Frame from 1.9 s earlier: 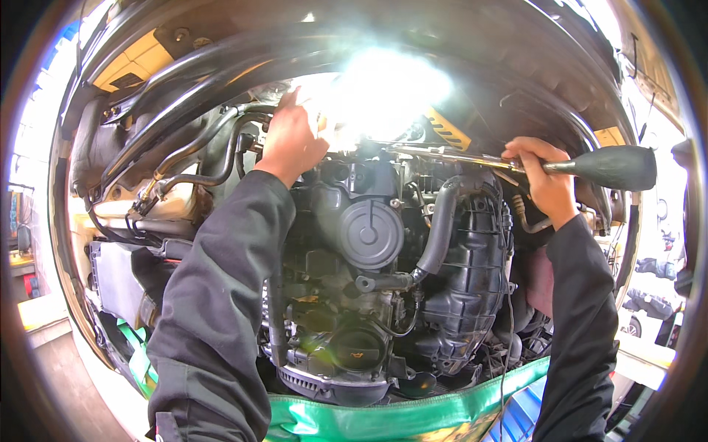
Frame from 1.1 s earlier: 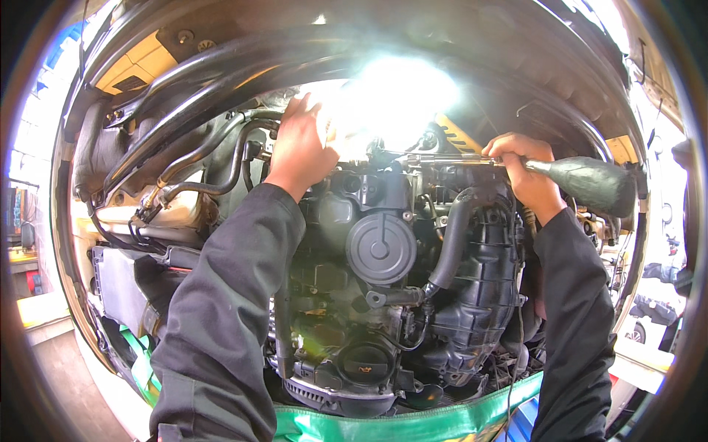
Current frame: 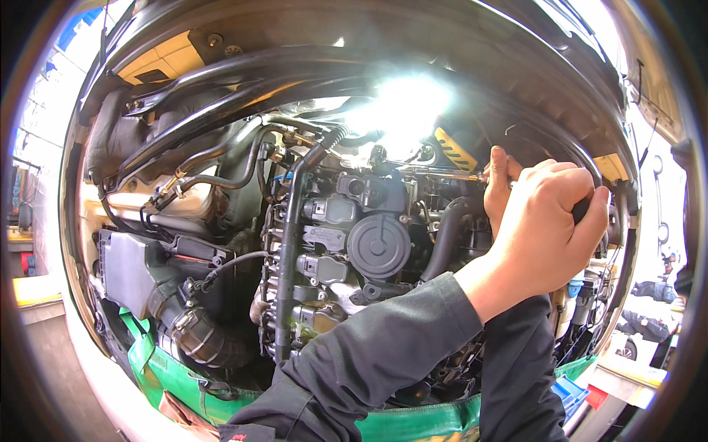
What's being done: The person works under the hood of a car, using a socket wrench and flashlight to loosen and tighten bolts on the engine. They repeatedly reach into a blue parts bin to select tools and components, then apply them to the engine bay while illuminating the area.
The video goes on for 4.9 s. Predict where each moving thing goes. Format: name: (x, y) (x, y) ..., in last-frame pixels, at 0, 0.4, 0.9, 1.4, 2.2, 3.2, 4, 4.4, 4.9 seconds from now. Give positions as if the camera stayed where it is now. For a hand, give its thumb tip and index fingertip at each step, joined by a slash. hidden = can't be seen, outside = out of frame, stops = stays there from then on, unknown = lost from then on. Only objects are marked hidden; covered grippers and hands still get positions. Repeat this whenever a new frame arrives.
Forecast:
ratchet socket wrench with black handle and extension: (513, 185) (514, 187) (544, 238) (513, 203) (481, 214) (522, 223) (413, 149) (440, 165) (464, 190)
left hand: (599, 194)/(575, 215) (597, 209)/(576, 225) (586, 219)/(566, 237) (568, 265)/(552, 279) (340, 142)/(337, 124) (323, 132)/(319, 130) (289, 143)/(301, 130) (282, 143)/(292, 130) (327, 135)/(324, 134)
right hand: (475, 169)/(477, 168) (473, 169)/(479, 172) (474, 171)/(486, 180) (474, 173)/(492, 184) (477, 189)/(471, 177) (524, 210)/(523, 203) (444, 162)/(440, 150) (456, 175)/(453, 170) (462, 180)/(459, 179)

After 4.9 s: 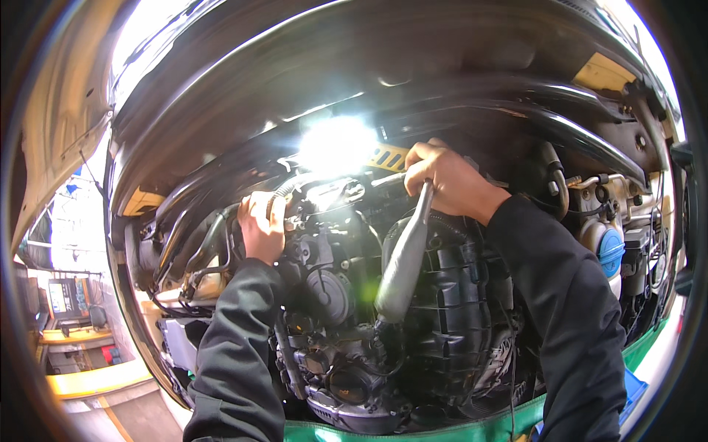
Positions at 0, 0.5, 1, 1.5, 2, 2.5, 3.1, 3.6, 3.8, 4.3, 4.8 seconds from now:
ratchet socket wrench with black handle and extension: (425, 199) (404, 178) (425, 165) (408, 190) (411, 201) (402, 214) (410, 233) (421, 194) (423, 205) (409, 152) (411, 217)
left hand: (279, 204)/(280, 201) (278, 201)/(278, 196) (368, 141)/(396, 171) (393, 189)/(405, 217) (400, 218)/(412, 232) (399, 235)/(408, 244) (395, 264)/(408, 263) (414, 299)/(417, 295) (410, 320)/(421, 312) (355, 72)/(341, 89) (398, 304)/(388, 265)
right hand: (419, 189)/(413, 191) (429, 182)/(416, 171) (425, 138)/(421, 150) (430, 146)/(428, 166) (428, 156)/(429, 176) (420, 169)/(426, 190) (419, 164)/(434, 183) (428, 152)/(421, 152) (423, 154)/(415, 153) (415, 165)/(422, 155) (415, 172)/(407, 163)

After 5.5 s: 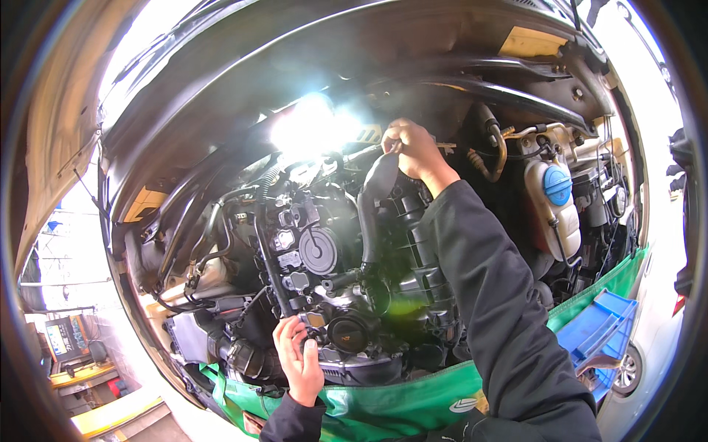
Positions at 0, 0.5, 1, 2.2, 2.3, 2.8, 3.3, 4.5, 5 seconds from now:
ratchet socket wrench with black handle and extension: (385, 166) (440, 192) hidden (593, 372) (593, 371) (591, 388) stops
left hand: (311, 342)/(295, 318) (327, 383)/(321, 364) outside outside outside outside outside outside outside
right hand: (397, 148)/(389, 146) (453, 171)/(449, 163) outside (596, 340)/(592, 339) (598, 340)/(593, 338) (584, 360)/(585, 356) (565, 365)/(572, 352) (591, 352)/(592, 351) (589, 275)/(592, 268)

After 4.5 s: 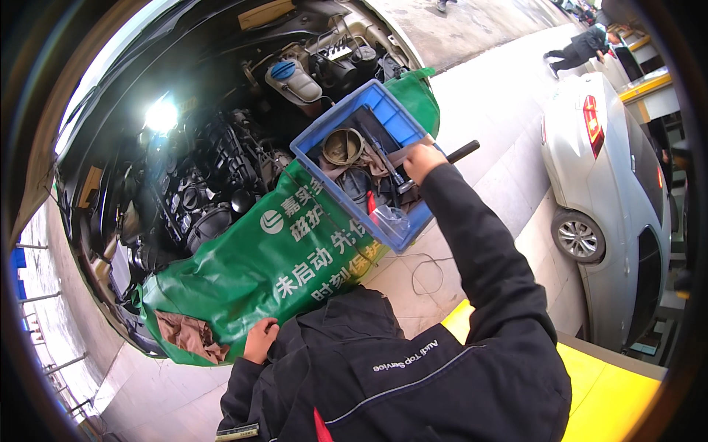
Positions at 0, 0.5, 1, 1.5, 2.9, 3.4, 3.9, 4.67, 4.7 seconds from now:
silver open-end wrench: hidden hidden (424, 92) (462, 171) (231, 119) (207, 128) (190, 141) (190, 115) (189, 118)
left hand: (275, 326)/(274, 321) (277, 356)/(274, 352) (205, 331)/(187, 327) (179, 317)/(164, 313) (202, 343)/(187, 343) (192, 344)/(175, 343) (133, 146)/(129, 126) (142, 138)/(145, 115) (141, 138)/(145, 114)
right hand: (406, 159)/(414, 162) (390, 121)/(394, 117) (415, 99)/(413, 93) (473, 204)/(483, 200) (238, 121)/(233, 118) (213, 133)/(212, 128) (207, 148)/(197, 135) (198, 114)/(198, 115) (196, 118)/(197, 119)

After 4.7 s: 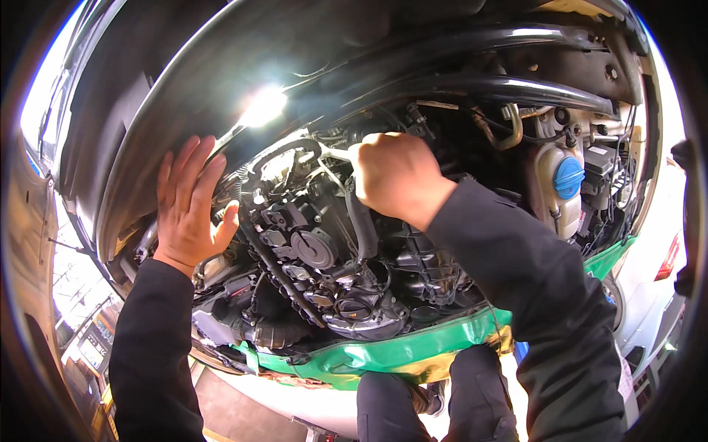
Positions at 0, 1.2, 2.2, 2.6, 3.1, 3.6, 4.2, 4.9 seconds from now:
silver open-end wrench: (345, 155) (323, 126) hidden hidden (325, 141) (320, 136) (325, 137) (324, 143)
left hand: (222, 202)/(220, 157) (220, 203)/(209, 156) (205, 200)/(195, 151) (197, 197)/(194, 148) (199, 196)/(197, 148) (201, 198)/(194, 148) (206, 202)/(193, 150) (212, 205)/(191, 150)
right hand: (369, 169)/(366, 161) (335, 130)/(340, 126) (330, 174)/(327, 176) (348, 155)/(353, 150) (343, 130)/(345, 128) (343, 122)/(343, 121) (348, 122)/(347, 124) (330, 124)/(344, 123)

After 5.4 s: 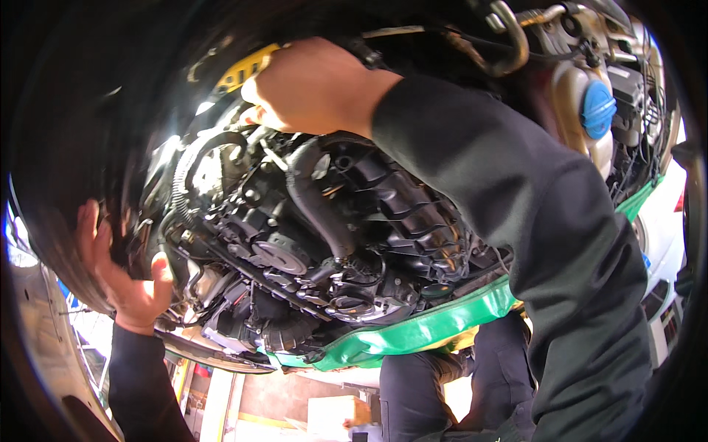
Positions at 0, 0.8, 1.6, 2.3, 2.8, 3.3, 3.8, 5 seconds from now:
silver open-end wrench: (258, 134) (253, 141) (265, 125) (282, 103) (285, 98) (265, 112) (258, 108) (258, 132)
left hand: (154, 254)/(102, 215) (215, 202)/(196, 190) (218, 128)/(204, 119) (229, 137)/(221, 129) (228, 137)/(220, 132) (229, 144)/(218, 142) (230, 141)/(214, 139) (211, 157)/(201, 153)
right hand: (253, 118)/(267, 96) (228, 127)/(246, 88) (283, 119)/(278, 84) (307, 102)/(306, 82) (308, 96)/(309, 75) (270, 113)/(287, 91) (258, 106)/(293, 88) (265, 130)/(270, 108)

